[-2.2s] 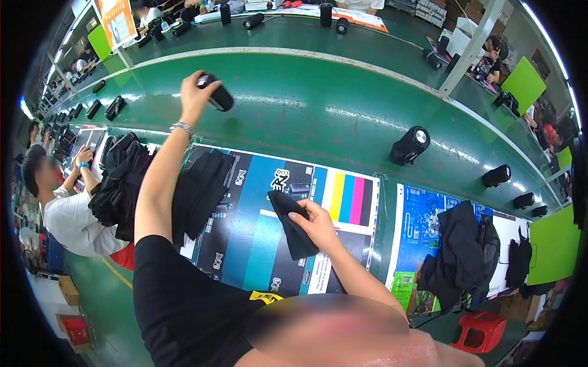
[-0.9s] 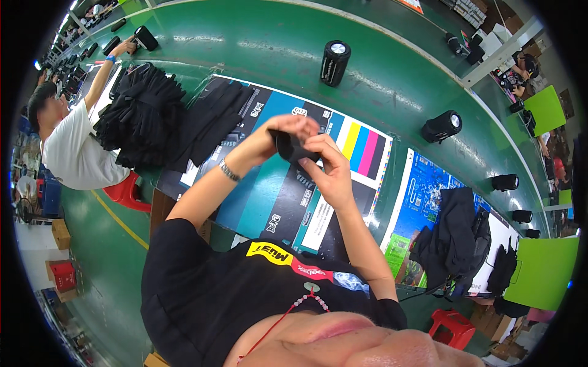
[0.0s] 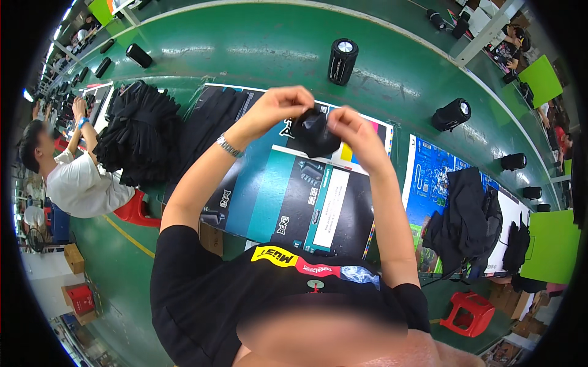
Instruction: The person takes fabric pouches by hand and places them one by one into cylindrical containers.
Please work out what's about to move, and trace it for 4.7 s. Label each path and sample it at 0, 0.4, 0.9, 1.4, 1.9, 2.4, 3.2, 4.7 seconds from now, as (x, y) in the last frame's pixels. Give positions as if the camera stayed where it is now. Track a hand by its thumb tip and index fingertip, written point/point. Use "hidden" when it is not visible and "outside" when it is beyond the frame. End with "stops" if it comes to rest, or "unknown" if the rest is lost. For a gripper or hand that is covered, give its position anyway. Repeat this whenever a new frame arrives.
black cylindrical speaker: (343, 61) (343, 61) (343, 61) (372, 71) (379, 70) (400, 58) (416, 86) (411, 83)
black fabric pouch: (314, 131) (352, 54) (372, 63) (373, 63) (372, 79) (394, 63) (414, 81) (408, 86)
left hand: (305, 112)/(307, 110) (335, 41)/(338, 34) (351, 54)/(354, 58) (373, 47)/(376, 55) (365, 60)/(362, 58) (335, 38)/(361, 38) (398, 68)/(395, 62) (358, 90)/(362, 93)
right hand: (330, 125)/(329, 122) (359, 50)/(363, 52) (376, 64)/(374, 67) (378, 71)/(376, 74) (382, 86)/(382, 89) (401, 71)/(379, 62) (379, 78)/(398, 79) (404, 74)/(428, 72)

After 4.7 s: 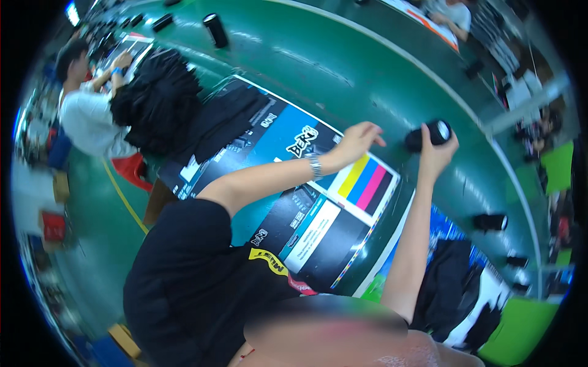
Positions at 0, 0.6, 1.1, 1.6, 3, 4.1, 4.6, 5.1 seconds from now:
black cylindrical speaker: (428, 136) (458, 184) stops
black fabric pouch: (424, 138) (454, 184) stops
black fabric pouch: hidden hidden hidden hidden (344, 167) (348, 205) (347, 199) (370, 186)
stack of black fabric pouches: (447, 283) (447, 283) (409, 255) (395, 231) stops
left hand: (376, 128)/(380, 132) (339, 180)/(344, 177) (342, 175)/(346, 173) (385, 170)/(379, 149) (347, 151)/(352, 146) (344, 192)/(348, 185) (335, 174)/(343, 169) (351, 188)/(355, 183)
right hand: (426, 124)/(451, 129) (437, 204)/(460, 211) (402, 244)/(423, 243) (421, 275)/(438, 287) (354, 172)/(352, 170) (356, 198)/(370, 210) (359, 196)/(367, 199) (388, 189)/(381, 182)

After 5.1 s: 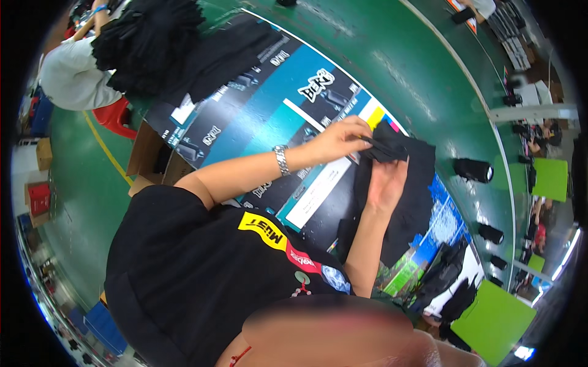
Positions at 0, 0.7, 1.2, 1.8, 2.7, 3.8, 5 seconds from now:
black cylindrical speaker: outside outside outside outside outside outside (369, 26)
black fabric pouch: (386, 147) (383, 162) (364, 178) (332, 212) (354, 202) (368, 10) (356, 41)
left hand: (366, 144)/(370, 141) (367, 147)/(372, 141) (344, 155)/(352, 163) (323, 184)/(314, 181) (343, 184)/(351, 175) outside/(349, 2) (362, 24)/(365, 26)
right hand: (403, 153)/(397, 145) (403, 165)/(400, 157) (404, 182)/(402, 178) (386, 221)/(359, 211) (378, 186)/(358, 186) (379, 15)/(379, 16) (382, 55)/(379, 54)

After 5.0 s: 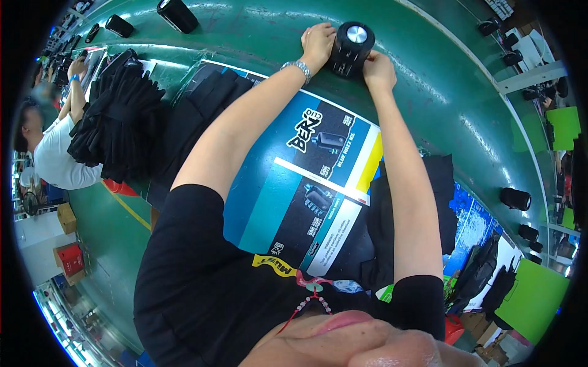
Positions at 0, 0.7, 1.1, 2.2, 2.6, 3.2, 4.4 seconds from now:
black cylindrical speaker: (350, 50) (428, 63) (420, 82) (434, 90) (439, 95) (474, 117) (455, 134)
black fabric pouch: (347, 58) (426, 48) (415, 67) (434, 81) (430, 97) (455, 95) (443, 120)
left hand: (349, 37)/(353, 37) (336, 2)/(360, 13) (410, 49)/(404, 46) (428, 39)/(440, 62) (420, 47)/(433, 72) (426, 8)/(465, 57) (403, 41)/(441, 73)
right hand: (379, 67)/(375, 65) (408, 55)/(425, 48) (396, 71)/(424, 63) (459, 62)/(431, 55) (441, 71)/(430, 66) (425, 127)/(406, 98) (417, 139)/(405, 111)

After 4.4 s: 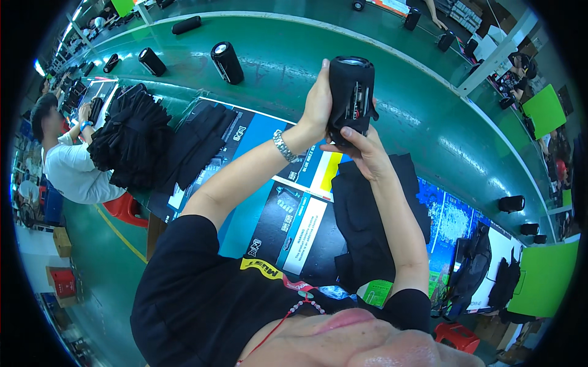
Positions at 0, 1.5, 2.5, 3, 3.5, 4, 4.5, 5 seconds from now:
black cylindrical speaker: (350, 101) (386, 124) (406, 157) stops
black fabric pouch: (346, 99) (383, 127) (402, 159) stops
black fabric pouch: hidden hidden (375, 181) (326, 182) (330, 188) (328, 166) (352, 178) (329, 218)
left hand: (320, 59)/(360, 74) (346, 98)/(356, 105) (373, 183)/(369, 183) (316, 162)/(321, 165) (327, 178)/(323, 175) (311, 162)/(313, 154) (330, 182)/(339, 177) (313, 206)/(309, 208)
right hand: (345, 127)/(338, 112) (371, 122)/(387, 115) (387, 176)/(395, 166) (345, 172)/(342, 171) (334, 181)/(352, 184) (340, 179)/(351, 181) (373, 175)/(369, 163) (372, 202)/(359, 206)

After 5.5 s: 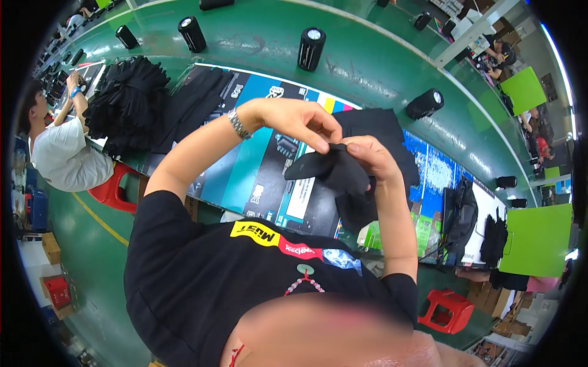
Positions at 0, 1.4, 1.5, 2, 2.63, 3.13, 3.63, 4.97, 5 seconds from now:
black cylindrical speaker: (311, 50) (311, 50) (311, 50) (357, 49) (369, 61) (372, 34) (389, 36) (396, 55) (390, 56)
black fabric pouch: (331, 171) (341, 45) (343, 50) (350, 59) (354, 82) (352, 60) (362, 51) (371, 80) (367, 80)
left hand: (328, 154)/(332, 154) (326, 36)/(328, 40) (327, 43)/(329, 47) (363, 40)/(362, 48) (353, 64)/(349, 63) (317, 24)/(349, 30) (363, 22)/(363, 22) (365, 45)/(377, 62) (360, 46)/(372, 62)
right hand: (354, 147)/(342, 162) (356, 37)/(354, 36) (355, 46)/(351, 44) (363, 57)/(358, 57) (369, 83)/(363, 80) (373, 55)/(352, 61) (352, 64)/(376, 51) (387, 61)/(376, 58) (382, 62)/(372, 59)

